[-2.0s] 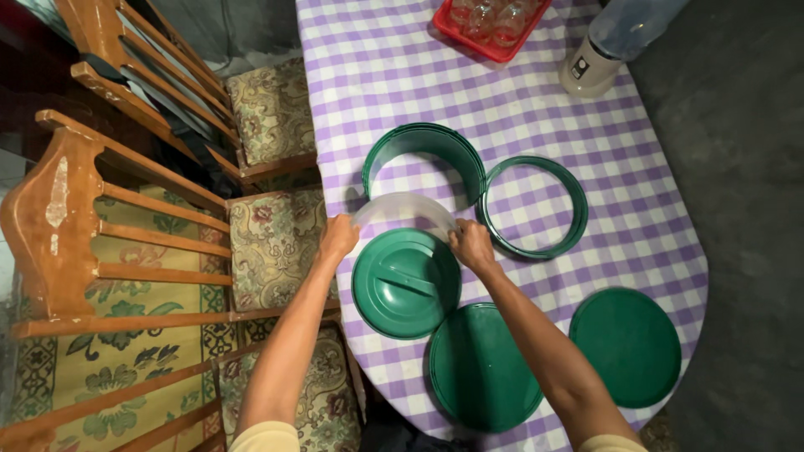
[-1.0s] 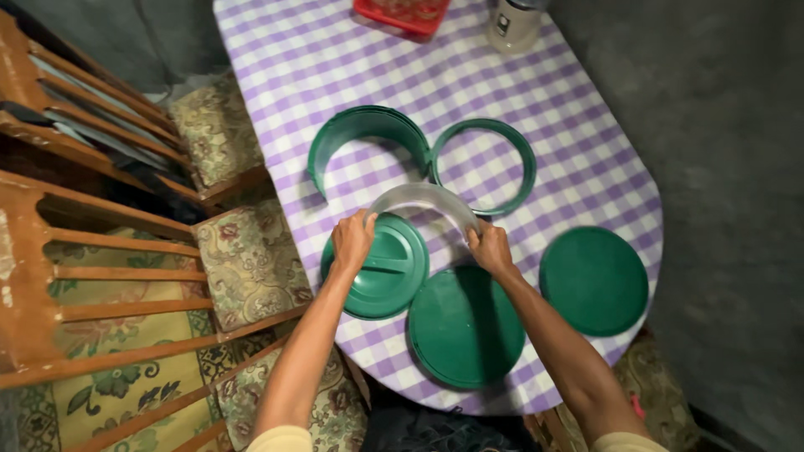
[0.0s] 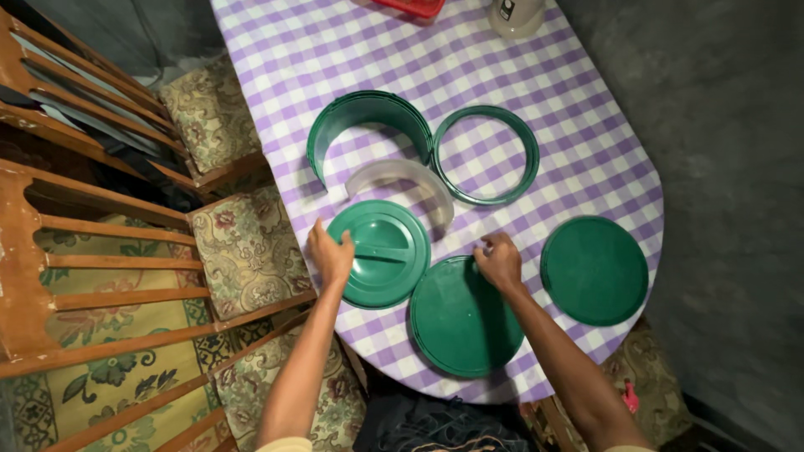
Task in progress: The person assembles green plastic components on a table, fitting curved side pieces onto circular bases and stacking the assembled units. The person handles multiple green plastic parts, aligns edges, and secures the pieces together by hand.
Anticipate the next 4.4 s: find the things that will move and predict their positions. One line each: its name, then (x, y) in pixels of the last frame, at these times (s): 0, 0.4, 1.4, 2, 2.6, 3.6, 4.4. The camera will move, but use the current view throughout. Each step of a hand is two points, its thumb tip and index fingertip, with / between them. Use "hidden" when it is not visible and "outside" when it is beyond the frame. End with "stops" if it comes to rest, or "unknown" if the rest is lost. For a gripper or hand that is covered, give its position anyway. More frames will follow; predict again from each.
green circular base plate: (594, 270) (594, 270) (616, 276) (541, 272) (473, 314) (458, 320) (348, 362)
left hand: (346, 233)/(319, 218) (409, 303)/(397, 302) (566, 270)/(571, 248) (477, 279)/(472, 263) (421, 331)/(412, 315) (415, 330)/(398, 313) (304, 389)/(291, 370)
right hand: (477, 248)/(483, 238) (500, 272)/(506, 267) (624, 322)/(639, 321) (567, 315)/(576, 299) (518, 336)/(529, 303) (508, 316)/(507, 308) (397, 257)/(399, 241)

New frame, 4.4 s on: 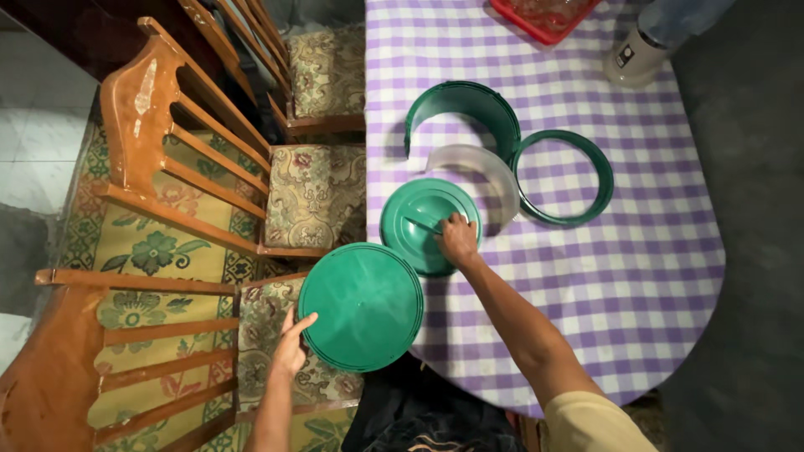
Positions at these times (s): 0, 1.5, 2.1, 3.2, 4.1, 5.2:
green lid with handle: (430, 226) (440, 238) (446, 243) (448, 243) stops
stack of green plastic rings: (562, 178) (562, 178) (572, 182) (585, 189) (447, 228) (468, 208)
left hand: (314, 316)/(307, 299) (398, 230)/(389, 226) (410, 234)/(396, 216) (418, 244)/(401, 220) (398, 225)/(393, 211) (417, 188)/(418, 188)
right hand: (435, 238)/(442, 224) (463, 242)/(470, 230) (582, 214)/(602, 233) (617, 233)/(622, 223) (493, 242)/(497, 236) (513, 229)/(524, 214)

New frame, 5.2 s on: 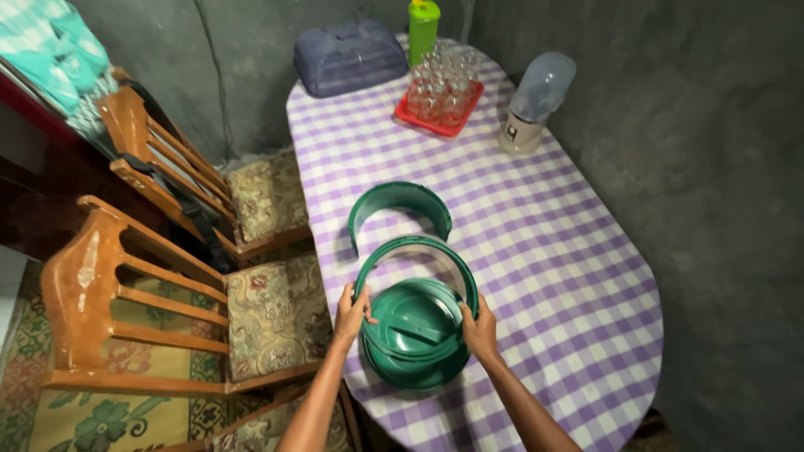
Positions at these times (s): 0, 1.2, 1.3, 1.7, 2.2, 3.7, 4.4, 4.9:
green lid with handle: (416, 329) (419, 353) (420, 354) (420, 347) (417, 343) (395, 342) (314, 333) (323, 328)
stack of green plastic rings: (416, 296) (520, 256) (519, 249) (504, 244) stops
left hand: (365, 288)/(367, 287) (383, 336)/(370, 323) (383, 336)/(370, 322) (381, 336)/(366, 325) (381, 336)/(365, 320) (343, 349)/(343, 334) (274, 362)/(269, 351) (285, 358)/(279, 348)
right hand: (463, 304)/(469, 287) (544, 282)/(553, 289) (537, 278)/(542, 286) (508, 318)/(509, 320) (448, 359)/(471, 344) (455, 353)/(450, 343) (441, 342)/(463, 343) (451, 331)/(458, 333)

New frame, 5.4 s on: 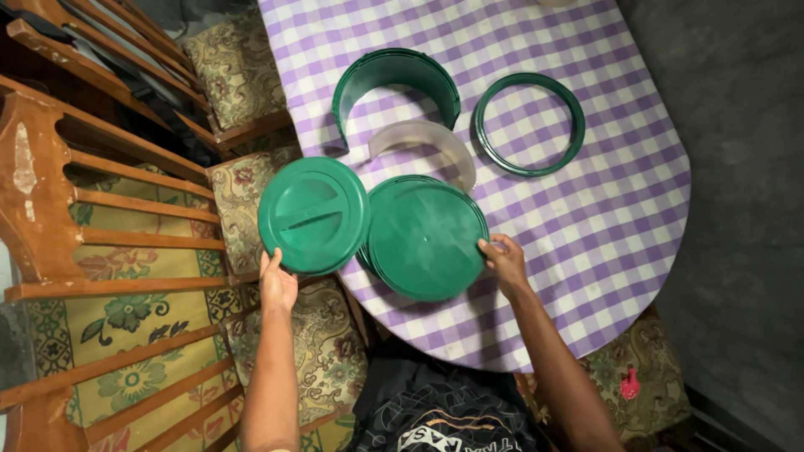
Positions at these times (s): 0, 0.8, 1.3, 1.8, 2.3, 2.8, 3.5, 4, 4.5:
green lid with handle: (313, 215) (311, 214) (315, 213) (319, 216) (345, 215) (361, 222) hidden hidden hidden
green circular base plate: (427, 240) (422, 241) (423, 240) (439, 260) (499, 286) (462, 253) (403, 226) stops
stack of green circular bases: (417, 239) (416, 241) (414, 241) (429, 260) (484, 285) (446, 253) (397, 229) stops
left hand: (278, 249)/(274, 236) (284, 250)/(270, 246) (295, 250)/(281, 252) (284, 247)/(262, 242) (294, 249)/(298, 248) (335, 232)/(342, 225) (351, 230)/(338, 217) (351, 234)/(334, 217) (341, 227)/(332, 206)
right hand: (481, 244)/(485, 240) (459, 242)/(467, 244) (453, 244)/(458, 238) (472, 265)/(470, 255) (534, 288)/(524, 272) (500, 260)/(492, 245) (434, 232)/(445, 234) (451, 227)/(458, 227) (465, 239)/(460, 235)

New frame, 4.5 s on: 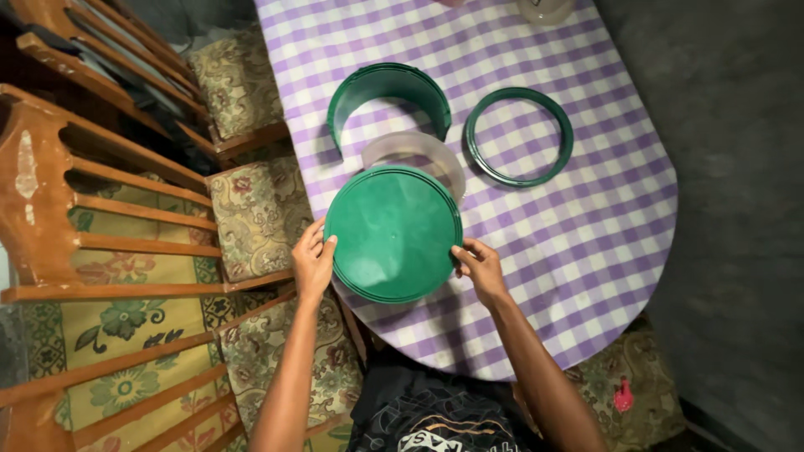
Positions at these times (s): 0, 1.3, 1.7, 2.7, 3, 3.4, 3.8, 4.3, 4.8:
green circular base plate: (393, 234) (509, 268) (504, 269) (514, 263) (529, 274) stops
green curved side panel: (388, 82) (388, 82) (388, 82) (388, 82) (388, 82) (394, 84) (396, 85) (396, 66) (537, 93)
left hand: (335, 237)/(326, 217) (465, 264)/(469, 241) (467, 290)/(460, 272) (452, 252)/(443, 242) (356, 183)/(349, 187) (350, 145)/(343, 151) (346, 139)/(344, 145) (326, 103)/(325, 107) (424, 125)/(422, 124)
right hand: (456, 251)/(452, 247) (561, 299)/(566, 308) (564, 284)/(576, 278) (554, 260)/(573, 242) (527, 238)/(539, 219) (487, 214)/(495, 198) (486, 211)/(494, 197) (492, 211)/(501, 199) (596, 191)/(603, 173)

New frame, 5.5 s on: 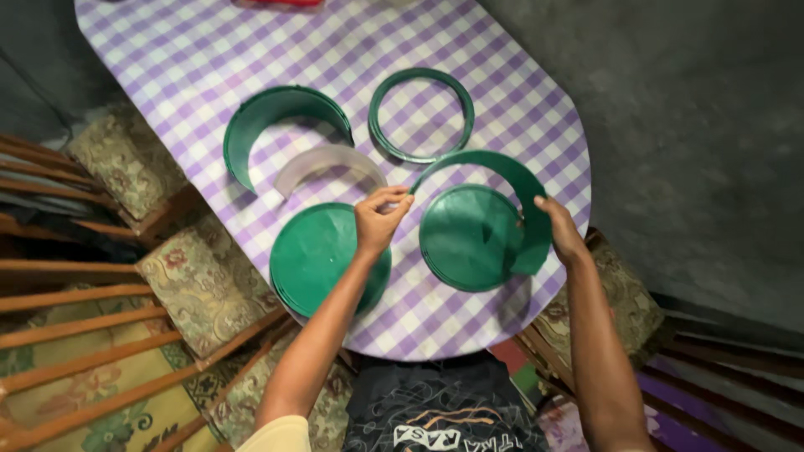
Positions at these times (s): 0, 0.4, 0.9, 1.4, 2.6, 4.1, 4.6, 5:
green circular base plate: (471, 237) (471, 237) (471, 237) (471, 237) (466, 238) (455, 223) stops
green curved side panel: (509, 173) (515, 186) (474, 197) (470, 187) (548, 175) (574, 160) stops
left hand: (409, 198)/(407, 195) (417, 218)/(417, 212) (405, 234)/(408, 241) (386, 225)/(400, 223) (420, 249)/(411, 244) (410, 255)/(408, 242) stops
right hand: (536, 198)/(524, 202) (547, 205)/(534, 215) (525, 212)/(519, 224) (527, 204)/(519, 211) (583, 213)/(548, 214) (608, 211)/(563, 205) (607, 216)/(567, 209) (606, 217)/(569, 210)

